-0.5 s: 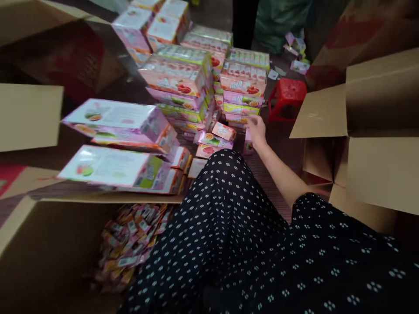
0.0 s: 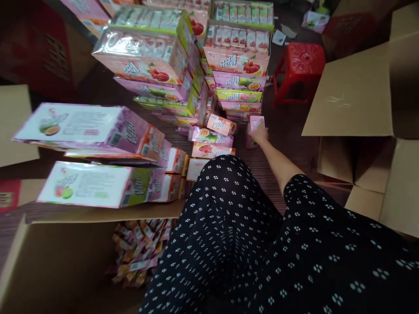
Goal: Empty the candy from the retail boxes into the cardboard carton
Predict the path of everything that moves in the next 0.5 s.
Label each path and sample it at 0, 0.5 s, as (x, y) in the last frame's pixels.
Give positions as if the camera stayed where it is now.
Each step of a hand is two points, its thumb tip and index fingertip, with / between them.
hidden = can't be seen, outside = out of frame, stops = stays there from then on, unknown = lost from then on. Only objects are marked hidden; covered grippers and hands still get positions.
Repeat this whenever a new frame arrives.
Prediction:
pink-purple retail candy box: (254, 131) (214, 90)
right hand: (250, 133)/(263, 120) (246, 122)/(269, 54)

